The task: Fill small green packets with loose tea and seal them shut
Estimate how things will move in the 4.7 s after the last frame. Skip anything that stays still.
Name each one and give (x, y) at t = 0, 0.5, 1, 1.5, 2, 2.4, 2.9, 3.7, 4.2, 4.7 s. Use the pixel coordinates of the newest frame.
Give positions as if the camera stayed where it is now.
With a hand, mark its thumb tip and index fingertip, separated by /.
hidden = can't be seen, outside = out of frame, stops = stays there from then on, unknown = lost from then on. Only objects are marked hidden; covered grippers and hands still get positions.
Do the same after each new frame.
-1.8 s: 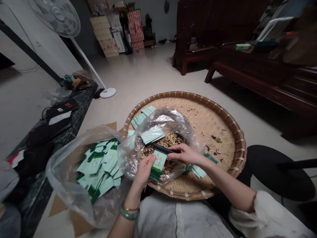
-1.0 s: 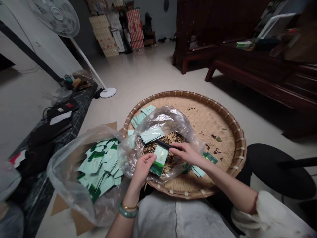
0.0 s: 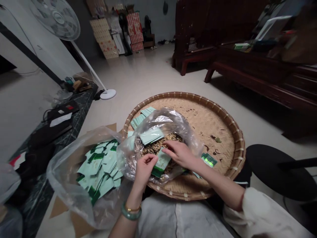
small green tea packet: (161, 163) (119, 155) hidden hidden hidden hidden hidden hidden hidden hidden
small green tea packet: hidden hidden hidden hidden (146, 136) (154, 159) (155, 163) (155, 157) (156, 159) (152, 158)
left hand: (158, 157)/(157, 159) (117, 157)/(123, 151) (133, 153)/(132, 148) (138, 153)/(137, 148) (138, 152)/(134, 145) (154, 158)/(152, 156) (155, 160)/(153, 156) (143, 153)/(147, 150) (155, 163)/(157, 150) (154, 162)/(151, 154)
right hand: (164, 149)/(164, 148) (156, 138)/(154, 140) (151, 140)/(150, 139) (152, 141)/(150, 141) (149, 141)/(147, 142) (157, 152)/(150, 142) (158, 152)/(157, 151) (160, 152)/(156, 159) (156, 154)/(153, 160) (164, 148)/(158, 150)

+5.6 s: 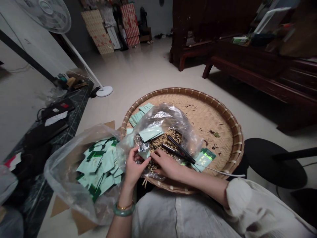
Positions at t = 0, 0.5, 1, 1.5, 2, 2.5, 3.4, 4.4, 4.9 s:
small green tea packet: (144, 154) (146, 152) (151, 154) (150, 155) (149, 157) (151, 154) (142, 146) (153, 150) (154, 148)
left hand: (149, 157)/(141, 149) (151, 158)/(143, 149) (157, 158)/(150, 148) (157, 157)/(148, 147) (156, 158)/(149, 148) (149, 157)/(148, 148) (143, 153)/(139, 146) (150, 155)/(148, 147) (152, 156)/(150, 148)
right hand: (158, 171)/(150, 157) (160, 157)/(157, 154) (155, 145)/(151, 144) (155, 149)/(149, 146) (157, 159)/(153, 154) (156, 152)/(156, 153) (157, 163)/(155, 162) (159, 151)/(155, 147) (159, 147)/(157, 144)

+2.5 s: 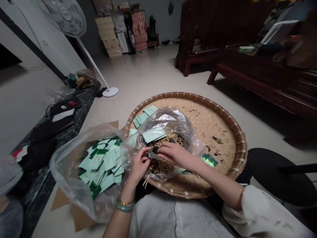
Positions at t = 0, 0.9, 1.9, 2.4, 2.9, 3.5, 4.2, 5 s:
small green tea packet: (154, 155) (144, 147) (155, 151) (157, 149) (164, 151) (163, 152) (159, 151) (157, 160)
left hand: (151, 158)/(150, 149) (145, 154)/(141, 146) (152, 156)/(151, 148) (154, 157)/(152, 149) (159, 161)/(158, 154) (161, 164)/(160, 154) (165, 166)/(162, 159) (162, 161)/(163, 157)
right hand: (159, 153)/(158, 154) (158, 165)/(156, 164) (161, 152)/(158, 148) (162, 149)/(160, 145) (164, 141)/(169, 145) (165, 147)/(171, 149) (161, 149)/(164, 148) (167, 165)/(164, 161)

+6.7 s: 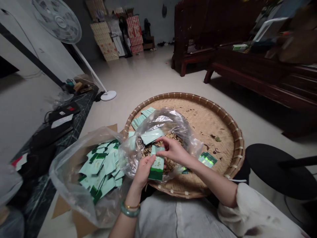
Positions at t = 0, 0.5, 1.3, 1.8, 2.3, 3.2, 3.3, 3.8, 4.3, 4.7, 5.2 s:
black handheld heat sealer: (178, 153) (178, 153) (178, 153) (178, 153) (178, 153) (178, 153) (178, 153) (177, 149) (169, 152) stops
small green tea packet: (157, 164) (156, 160) (155, 167) (158, 163) (148, 164) (157, 159) (156, 159) (154, 159) (158, 167) stops
left hand: (157, 155)/(160, 159) (162, 157)/(162, 155) (160, 168)/(162, 154) (159, 165)/(160, 151) (156, 164)/(156, 151) (162, 155)/(163, 155) (161, 154)/(161, 153) (160, 158)/(161, 156) (165, 164)/(166, 161) stops
right hand: (157, 154)/(155, 146) (162, 146)/(163, 147) (162, 163)/(162, 164) (160, 162)/(160, 163) (169, 156)/(164, 150) (171, 153)/(170, 142) (177, 157)/(174, 142) (178, 153)/(173, 147) (171, 159)/(168, 159) (171, 156)/(169, 158) (172, 156)/(168, 156)

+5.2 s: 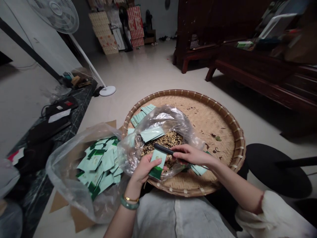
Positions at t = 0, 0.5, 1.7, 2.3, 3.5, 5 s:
black handheld heat sealer: (172, 153) (172, 153) (180, 151) stops
small green tea packet: hidden hidden hidden hidden (146, 137) (156, 155)
left hand: (164, 160)/(165, 158) (163, 159)/(164, 158) (167, 167)/(167, 165) (128, 155)/(131, 142) (142, 147)/(139, 143) (155, 159)/(149, 150)
right hand: (172, 154)/(168, 155) (173, 153)/(168, 155) (160, 148)/(165, 154) (146, 141)/(147, 139) (151, 140)/(147, 137) (160, 153)/(159, 153)

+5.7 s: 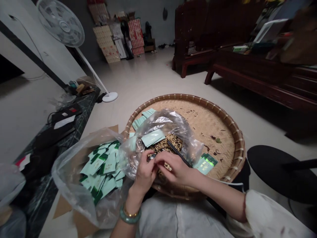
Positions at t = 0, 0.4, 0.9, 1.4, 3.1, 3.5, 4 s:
small green tea packet: (153, 161) (157, 165) (161, 162) (161, 160) (154, 156) (153, 158) (149, 157)
left hand: (155, 163)/(160, 159) (160, 168)/(164, 168) (164, 165)/(167, 165) (159, 164)/(161, 151) (152, 160)/(151, 151) (151, 162)/(152, 152) (148, 163)/(148, 153)
right hand: (161, 165)/(156, 165) (163, 173)/(159, 166) (164, 169)/(166, 170) (161, 165)/(160, 164) unknown

